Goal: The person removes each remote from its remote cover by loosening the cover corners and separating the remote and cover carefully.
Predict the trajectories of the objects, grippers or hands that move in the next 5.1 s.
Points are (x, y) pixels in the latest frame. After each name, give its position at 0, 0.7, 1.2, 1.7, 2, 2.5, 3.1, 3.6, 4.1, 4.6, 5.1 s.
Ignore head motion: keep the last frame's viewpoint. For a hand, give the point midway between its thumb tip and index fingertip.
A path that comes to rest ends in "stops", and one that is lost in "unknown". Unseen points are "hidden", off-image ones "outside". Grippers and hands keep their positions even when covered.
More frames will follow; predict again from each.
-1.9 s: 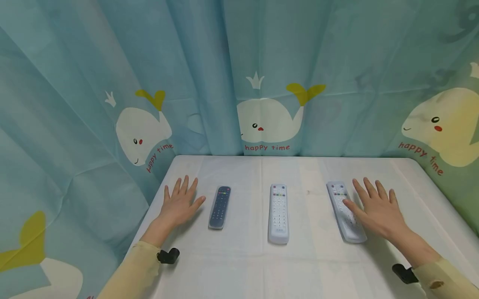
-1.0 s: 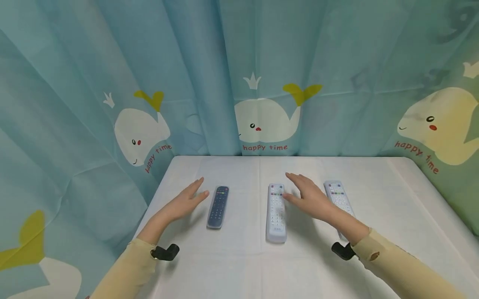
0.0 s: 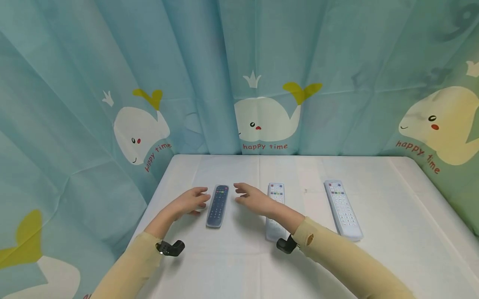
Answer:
black remote control: (217, 206) (217, 206) (217, 206) (218, 205) (219, 202) (222, 194) (222, 185) (221, 185) (218, 187) (215, 194) (218, 202)
translucent silicone remote cover: (217, 208) (217, 208) (217, 208) (218, 207) (218, 203) (222, 196) (222, 187) (221, 186) (219, 188) (215, 194) (218, 202)
left hand: (208, 193) (210, 200) (213, 200) (214, 201) (215, 197) (216, 190) (214, 183) (212, 184) (211, 187) (212, 191) (215, 195)
right hand: (234, 192) (229, 199) (228, 199) (226, 199) (227, 194) (229, 187) (227, 180) (226, 182) (224, 186) (223, 193) (229, 198)

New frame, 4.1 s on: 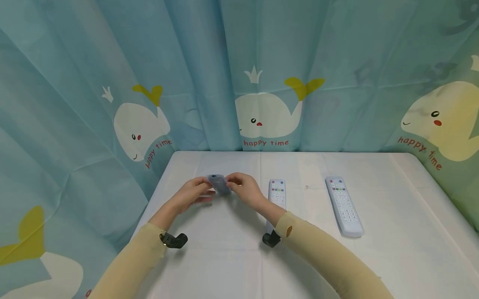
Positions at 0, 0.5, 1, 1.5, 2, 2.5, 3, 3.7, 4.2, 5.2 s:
black remote control: (219, 184) (216, 191) (219, 199) (220, 206) (221, 204) (222, 197) (221, 192) stops
translucent silicone remote cover: (220, 185) (216, 191) (219, 199) (220, 206) (221, 205) (222, 198) (221, 193) stops
left hand: (212, 184) (214, 188) (216, 192) (216, 194) (218, 191) (217, 184) (217, 180) stops
right hand: (225, 183) (224, 190) (230, 195) (231, 198) (229, 193) (228, 189) (228, 184) (226, 174) stops

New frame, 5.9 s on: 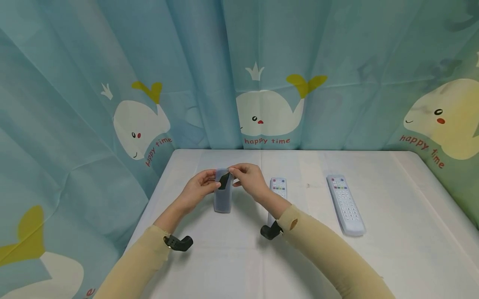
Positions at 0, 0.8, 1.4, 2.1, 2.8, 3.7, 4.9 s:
left hand: (219, 178) (219, 180) (218, 179) (218, 170) (218, 170) (218, 174) (213, 187)
right hand: (228, 170) (226, 171) (228, 177) (224, 178) (225, 180) (224, 182) (227, 188)

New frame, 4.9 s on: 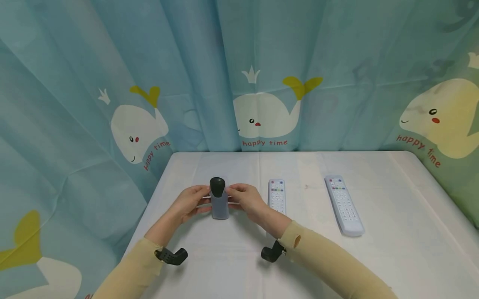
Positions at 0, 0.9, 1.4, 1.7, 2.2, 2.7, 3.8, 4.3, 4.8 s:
black remote control: (219, 198) (219, 198) (222, 193) (221, 193) (220, 195) (222, 192) (225, 190) stops
left hand: (211, 189) (211, 197) (214, 193) (213, 194) (211, 200) (212, 199) (218, 196) stops
right hand: (225, 190) (226, 195) (228, 190) (228, 191) (228, 196) (230, 197) (230, 171) stops

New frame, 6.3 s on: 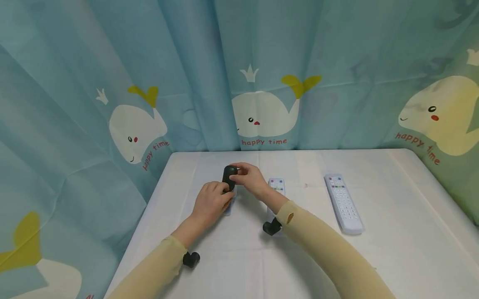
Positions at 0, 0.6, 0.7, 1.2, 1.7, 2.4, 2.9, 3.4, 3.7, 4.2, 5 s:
left hand: (232, 196) (227, 199) (219, 196) (216, 196) (216, 197) (220, 200) (223, 202) (222, 204) (221, 204) (220, 203) (226, 205)

